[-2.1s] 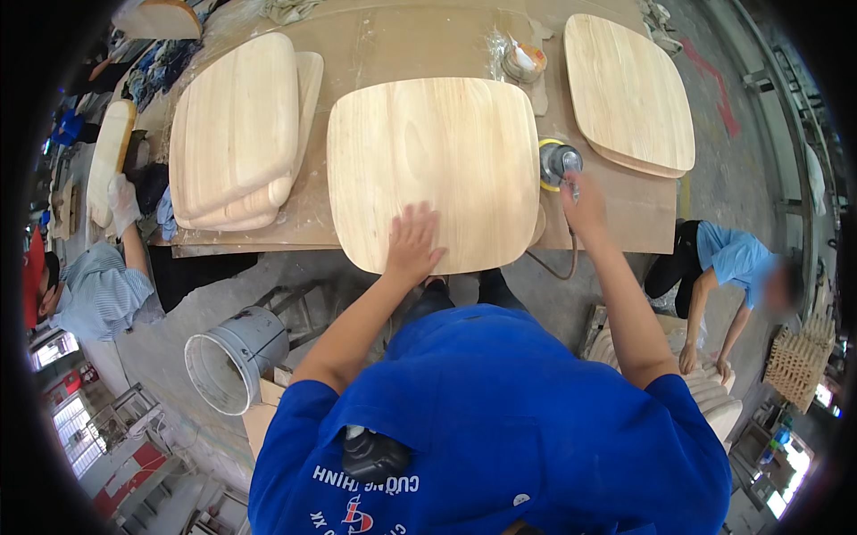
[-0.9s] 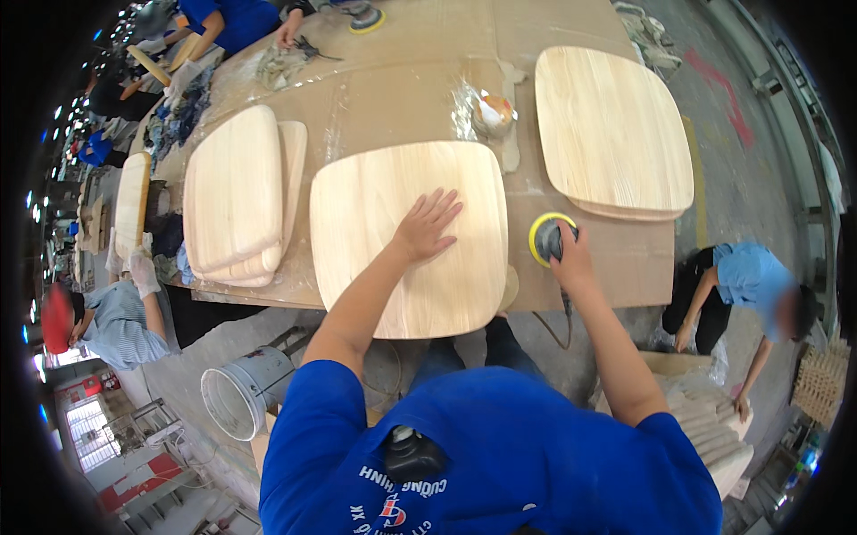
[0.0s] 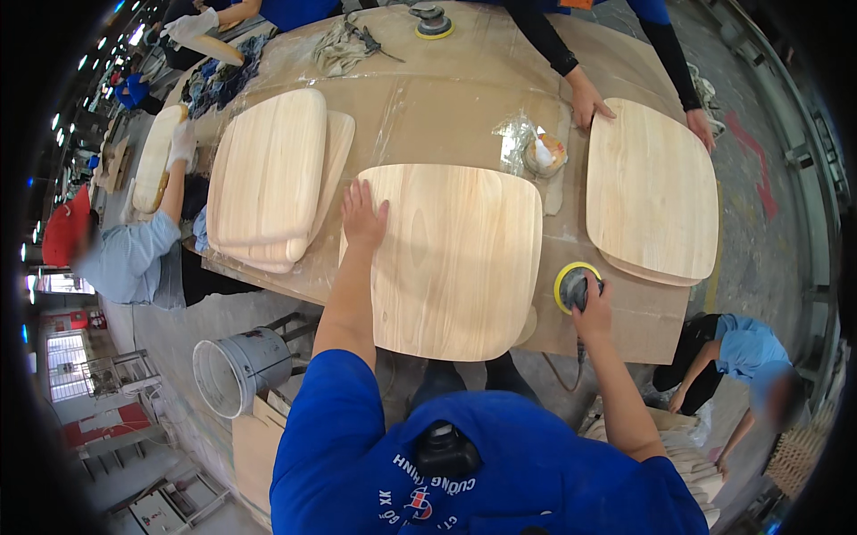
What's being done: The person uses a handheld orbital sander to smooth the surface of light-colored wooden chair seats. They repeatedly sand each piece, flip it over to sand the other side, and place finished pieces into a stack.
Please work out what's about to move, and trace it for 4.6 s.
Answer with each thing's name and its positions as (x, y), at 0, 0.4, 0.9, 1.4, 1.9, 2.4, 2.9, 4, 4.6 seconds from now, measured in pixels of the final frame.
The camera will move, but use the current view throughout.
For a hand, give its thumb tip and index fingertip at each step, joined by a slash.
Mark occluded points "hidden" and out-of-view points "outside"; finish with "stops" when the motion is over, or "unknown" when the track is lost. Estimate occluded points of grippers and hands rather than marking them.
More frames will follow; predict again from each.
orbital sander with yellow pad: (577, 288) (578, 287) (563, 287) (397, 268) (390, 188) (375, 205) (366, 218) (382, 233) (367, 247)
left hand: (385, 202)/(362, 180) (415, 213)/(381, 202) (403, 242)/(368, 228) (392, 323)/(366, 296) (394, 328)/(368, 300) (395, 327)/(368, 299) (391, 324)/(363, 298) (375, 312)/(376, 310) (374, 314)/(375, 313)
right hand: (576, 308)/(588, 273) (578, 306)/(591, 271) (575, 304)/(581, 266) (411, 271)/(384, 259) (404, 194)/(382, 166) (390, 210)/(367, 185) (382, 222)/(356, 200) (399, 241)/(372, 219) (384, 250)/(359, 237)

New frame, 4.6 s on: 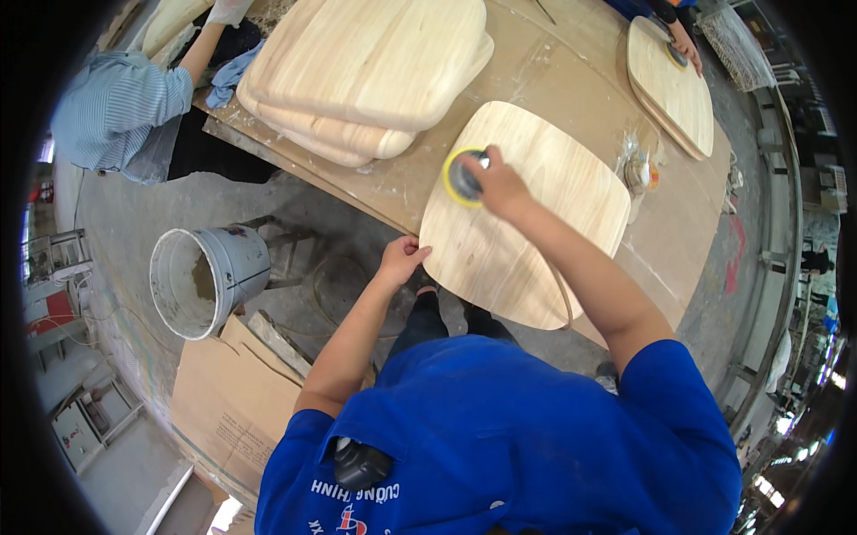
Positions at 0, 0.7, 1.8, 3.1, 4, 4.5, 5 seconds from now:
orbital sander with yellow pad: (467, 177) (489, 157) (521, 172) (517, 199) (536, 310) (586, 192) (565, 191)
left hand: (429, 248)/(425, 246) (430, 248)/(427, 246) (428, 246)/(425, 244) (422, 237)/(421, 242) (416, 237)/(415, 241) stops
right hand: (484, 187)/(460, 162) (498, 172)/(489, 136) (529, 186)/(523, 151) (528, 213)/(514, 182) (544, 331)/(525, 315) (587, 204)/(594, 173) (568, 205)/(570, 174)

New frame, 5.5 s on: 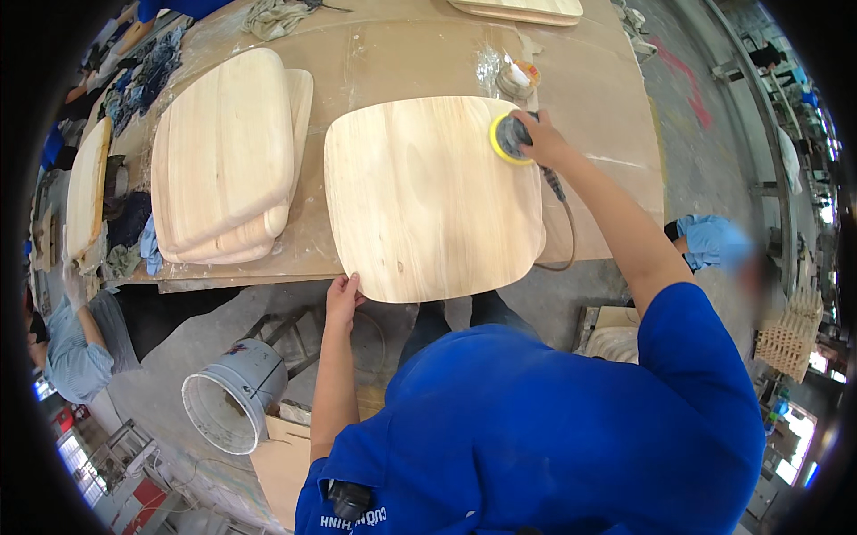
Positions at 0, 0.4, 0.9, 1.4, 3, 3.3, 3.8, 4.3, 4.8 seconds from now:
light wooden chair seat: (434, 198) (436, 200) (435, 202) (432, 205) (435, 207) (435, 203) (439, 203) (441, 196) (451, 200)
orbital sander with yellow pad: (513, 136) (516, 170) (482, 266) (459, 269) (409, 300) (457, 279) (462, 114) (575, 169) (547, 168)
left hand: (354, 273)/(359, 276) (352, 272)/(357, 276) (352, 271)/(358, 274) (356, 269)/(359, 273) (357, 273)/(361, 276) (358, 271)/(359, 273) (450, 276)/(449, 245) (359, 270)/(336, 261) (338, 254)/(341, 253)
right hand: (524, 150)/(512, 118) (528, 183)/(517, 150) (498, 285)/(471, 273) (479, 285)/(446, 272) (430, 310)/(401, 308) (471, 293)/(442, 284) (463, 139)/(497, 104) (575, 177)/(591, 149) (548, 182)/(557, 152)

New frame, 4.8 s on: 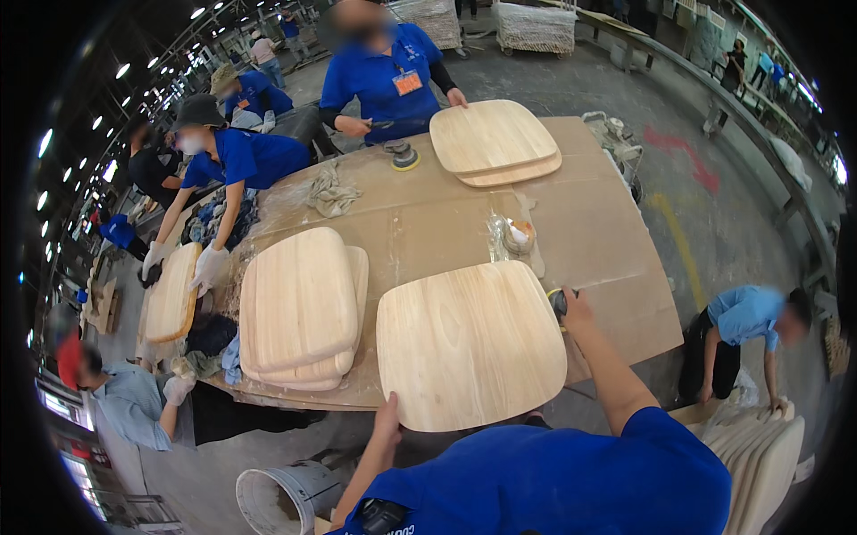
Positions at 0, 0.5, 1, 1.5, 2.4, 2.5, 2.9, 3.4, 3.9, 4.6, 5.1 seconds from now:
light wooden chair seat: (470, 345) (472, 345) (559, 275) (608, 238) (606, 231) stops
light wooden chair seat: hidden hidden hidden hidden outside outside outside outside outside outside (440, 347)
left hand: (393, 392)/(396, 393) (391, 392)/(401, 388) (495, 339)/(481, 317) (569, 267)/(566, 262) outside outside outside outside outside outside (465, 327)/(421, 303)
right hand: (562, 317)/(565, 289) (562, 320)/(548, 325) (633, 290)/(629, 282) (662, 251)/(660, 249) (477, 331)/(460, 323) (450, 423)/(431, 423) outside outside outside (453, 477)/(439, 467) (545, 280)/(537, 267)

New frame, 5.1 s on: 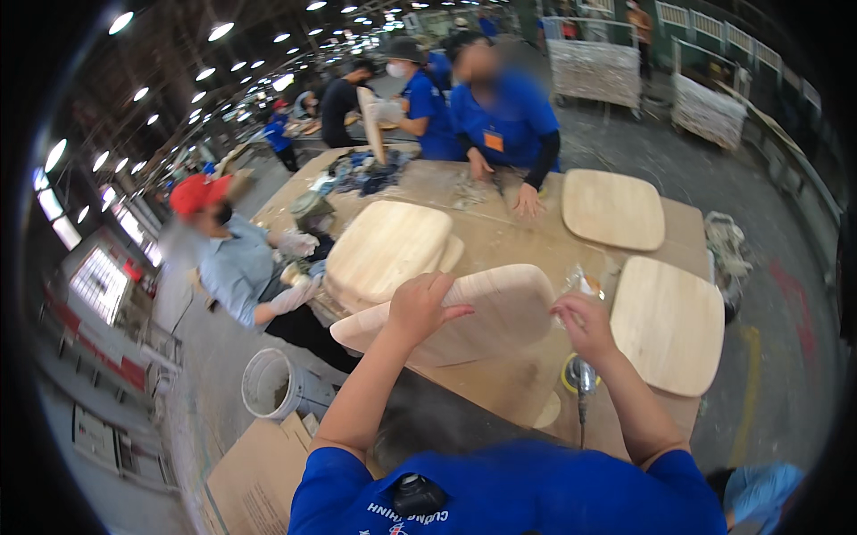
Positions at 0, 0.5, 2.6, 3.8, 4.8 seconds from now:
light wooden chair seat: (449, 318) (463, 294) (456, 324) (484, 304) (500, 352)
left hand: (471, 315)/(450, 282) (503, 278)/(483, 252) (503, 299)/(484, 277) (471, 293)/(448, 274) (522, 298)/(508, 301)
right hand: (556, 322)/(556, 309) (468, 424)/(461, 425) unknown

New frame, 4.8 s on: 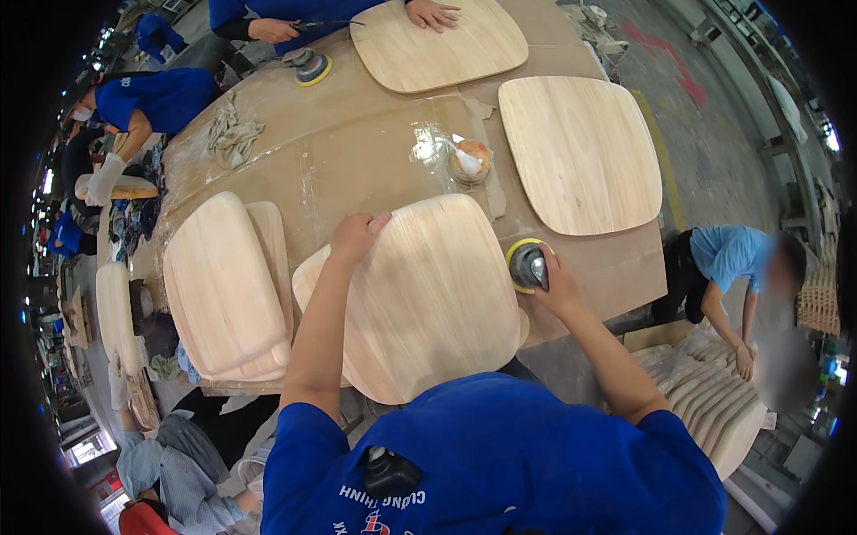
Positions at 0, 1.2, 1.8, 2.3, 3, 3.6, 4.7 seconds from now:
left hand: (388, 214)/(371, 225) (393, 249)/(368, 233) (392, 249)/(369, 232) unknown
right hand: (535, 289)/(544, 244) (484, 155)/(484, 154) (463, 191)/(462, 189) (458, 220)/(449, 211) (454, 242)/(450, 207) (453, 237)/(449, 204) (460, 246)/(452, 216)

